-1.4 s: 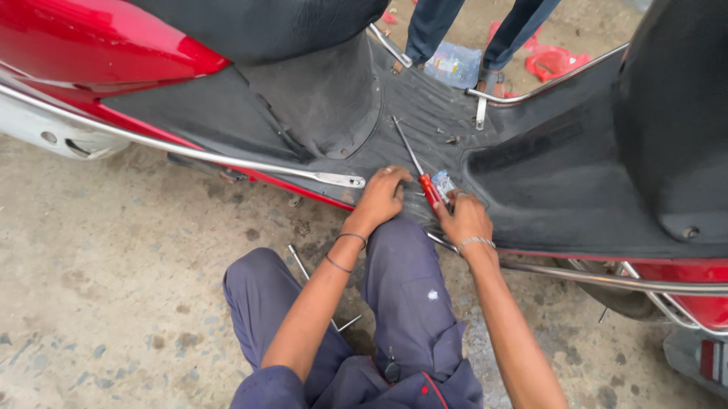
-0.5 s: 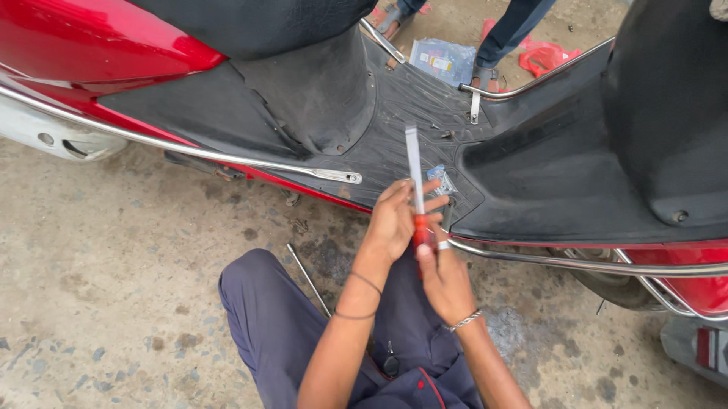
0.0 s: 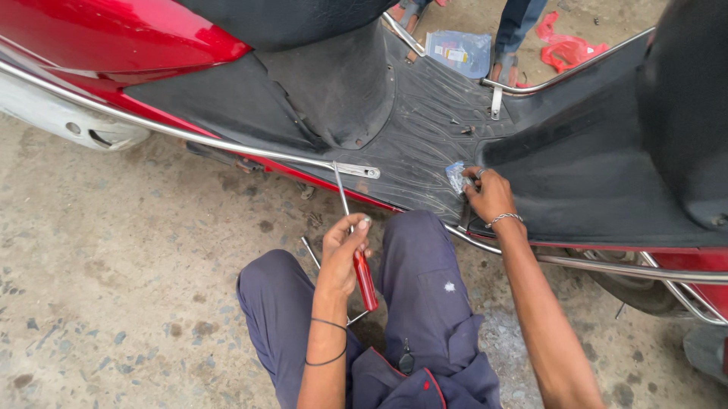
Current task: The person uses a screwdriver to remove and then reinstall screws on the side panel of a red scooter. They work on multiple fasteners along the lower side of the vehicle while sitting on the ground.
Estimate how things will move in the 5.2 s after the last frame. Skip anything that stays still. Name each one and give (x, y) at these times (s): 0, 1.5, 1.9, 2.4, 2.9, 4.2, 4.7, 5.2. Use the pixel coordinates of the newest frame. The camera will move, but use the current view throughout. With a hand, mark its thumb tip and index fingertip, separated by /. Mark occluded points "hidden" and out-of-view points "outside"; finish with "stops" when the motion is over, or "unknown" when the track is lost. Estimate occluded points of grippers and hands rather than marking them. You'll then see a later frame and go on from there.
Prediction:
red-handled screwdriver: (354, 236) (327, 271) (321, 274) (316, 279) (314, 284) (313, 278) (295, 283) (286, 257)
small metal screw: (365, 223) (338, 251) (331, 252) (328, 258) (326, 262) (328, 269) (305, 278) (319, 279)
small metal washer: hidden hidden hidden hidden hidden (363, 241) (313, 276) (321, 276)
left hand: (366, 224)/(368, 222) (337, 252)/(340, 250) (331, 255)/(334, 253) (328, 259)/(331, 256) (326, 262)/(330, 260) (323, 269)/(334, 268) (300, 280)/(308, 273) (311, 279)/(313, 274)
right hand: (467, 183)/(465, 170) (461, 185)/(456, 172) (454, 188)/(453, 174) (445, 178)/(452, 177) (442, 179)/(447, 173) (370, 243)/(364, 232) (319, 272)/(315, 265) (329, 273)/(326, 264)

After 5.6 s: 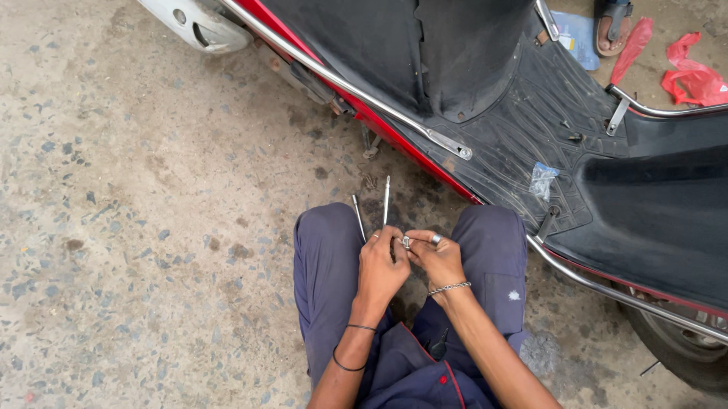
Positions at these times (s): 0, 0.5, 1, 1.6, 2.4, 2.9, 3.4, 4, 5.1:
red-handled screwdriver: (386, 220) (381, 231) (371, 235) (369, 231) (366, 244) (336, 265) (316, 281) hidden hidden
small metal screw: (406, 242) (403, 242) (398, 244) (388, 247) hidden hidden hidden hidden hidden
left hand: (397, 240)/(399, 236) (401, 254)/(402, 243) (396, 249)/(393, 254) (386, 247)/(386, 237) (376, 228)/(380, 222) (347, 249)/(353, 243) (332, 242)/(339, 239) unknown
right hand: (410, 239)/(405, 234) (407, 240)/(400, 231) (403, 245)/(402, 236) (401, 256)/(393, 245) unknown

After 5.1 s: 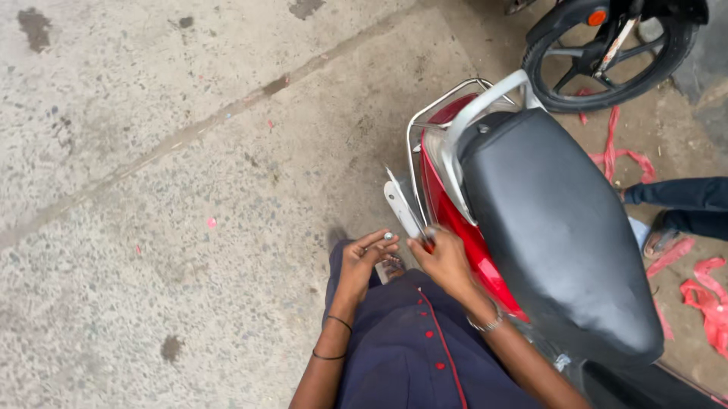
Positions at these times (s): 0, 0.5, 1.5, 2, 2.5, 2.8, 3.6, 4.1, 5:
red-handled screwdriver: (419, 227) (363, 82) outside outside outside outside outside outside outside
small metal screw: (388, 236) hidden hidden hidden hidden hidden outside outside outside
left hand: (380, 244)/(386, 230) (345, 101)/(362, 95) outside outside/(638, 3) outside outside outside outside outside
right hand: (409, 244)/(420, 246) (356, 93)/(363, 92) outside outside outside outside outside outside outside

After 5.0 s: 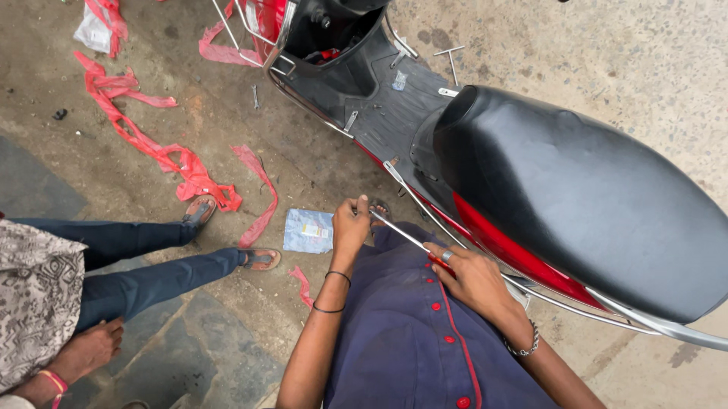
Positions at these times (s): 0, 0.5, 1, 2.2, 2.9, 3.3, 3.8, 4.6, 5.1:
red-handled screwdriver: (425, 249) (429, 253) (410, 261) (419, 176) (414, 166) stops
small metal screw: (369, 210) (370, 204) (358, 221) (402, 156) (408, 159) stops
left hand: (364, 196)/(364, 208) (366, 197)/(374, 204) (352, 216)/(360, 211) (411, 156)/(407, 155) (415, 159)/(411, 159) (421, 164)/(415, 164) (415, 158)/(421, 160) (411, 160)/(415, 157) (414, 160)/(416, 157)
right hand: (435, 268)/(426, 245) (436, 265)/(438, 249) (422, 279)/(421, 258) (423, 188)/(426, 176) (421, 174)/(421, 163) (429, 163)/(417, 155) stops

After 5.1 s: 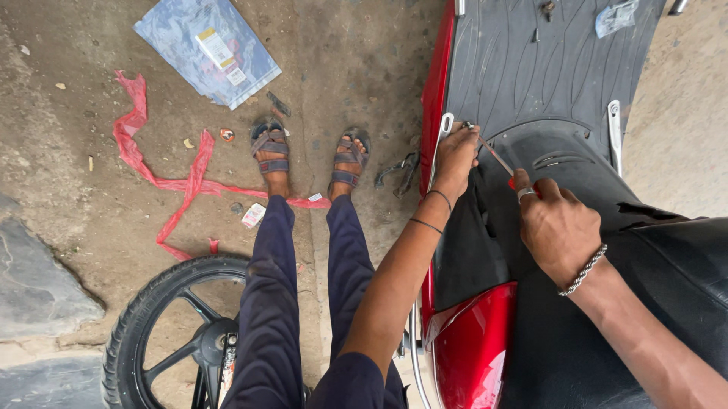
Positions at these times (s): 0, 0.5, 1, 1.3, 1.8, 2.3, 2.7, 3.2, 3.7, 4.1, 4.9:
left hand: (476, 134)/(481, 131) (471, 129)/(476, 134) (472, 128)/(478, 131) (469, 126)/(477, 131) (463, 123)/(473, 128) (466, 121)/(476, 122) (467, 123)/(478, 125) (464, 118)/(476, 119) (461, 117)/(473, 118) (462, 120)/(473, 122) (473, 132)/(488, 134)
right hand: (534, 204)/(521, 173) (538, 195)/(532, 178) (535, 197)/(535, 178) (531, 195)/(533, 177) (530, 193)/(531, 168) (527, 190)/(527, 164) (530, 192)/(529, 167) (525, 185)/(524, 159) (520, 181)/(519, 156) (530, 179)/(513, 157) (529, 205)/(514, 173)

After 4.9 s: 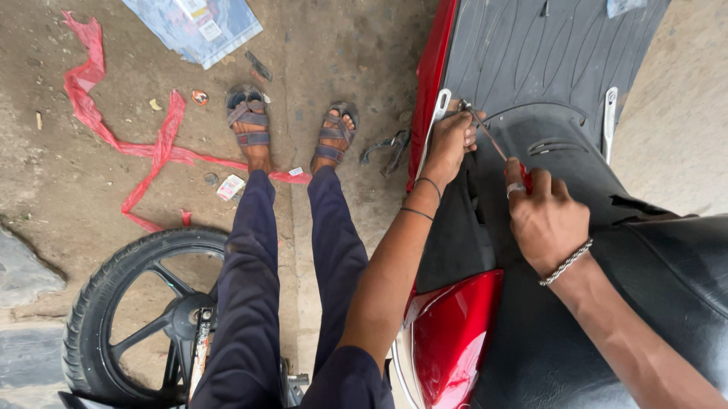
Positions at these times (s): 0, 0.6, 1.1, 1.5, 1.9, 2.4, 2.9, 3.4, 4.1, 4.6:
red-handled screwdriver: (507, 161) (523, 161) (512, 172) (504, 175) (495, 178) (497, 177) (495, 175) (501, 179) stops
left hand: (470, 112)/(486, 115) (472, 107)/(491, 116) (473, 104)/(486, 120) (470, 101)/(483, 120) (470, 97)/(479, 121) (474, 103)/(478, 117) (474, 104)/(482, 119) (467, 102)/(483, 118) (487, 122)/(506, 128) (487, 128)/(501, 129)
right hand: (526, 194)/(514, 160) (532, 173)/(528, 162) (524, 206)/(525, 167) (511, 189)/(513, 180) (501, 201)/(507, 185) (498, 193)/(504, 177) (492, 204)/(505, 167) (520, 189)/(513, 181) (522, 192)/(516, 183) (503, 206)/(517, 185)

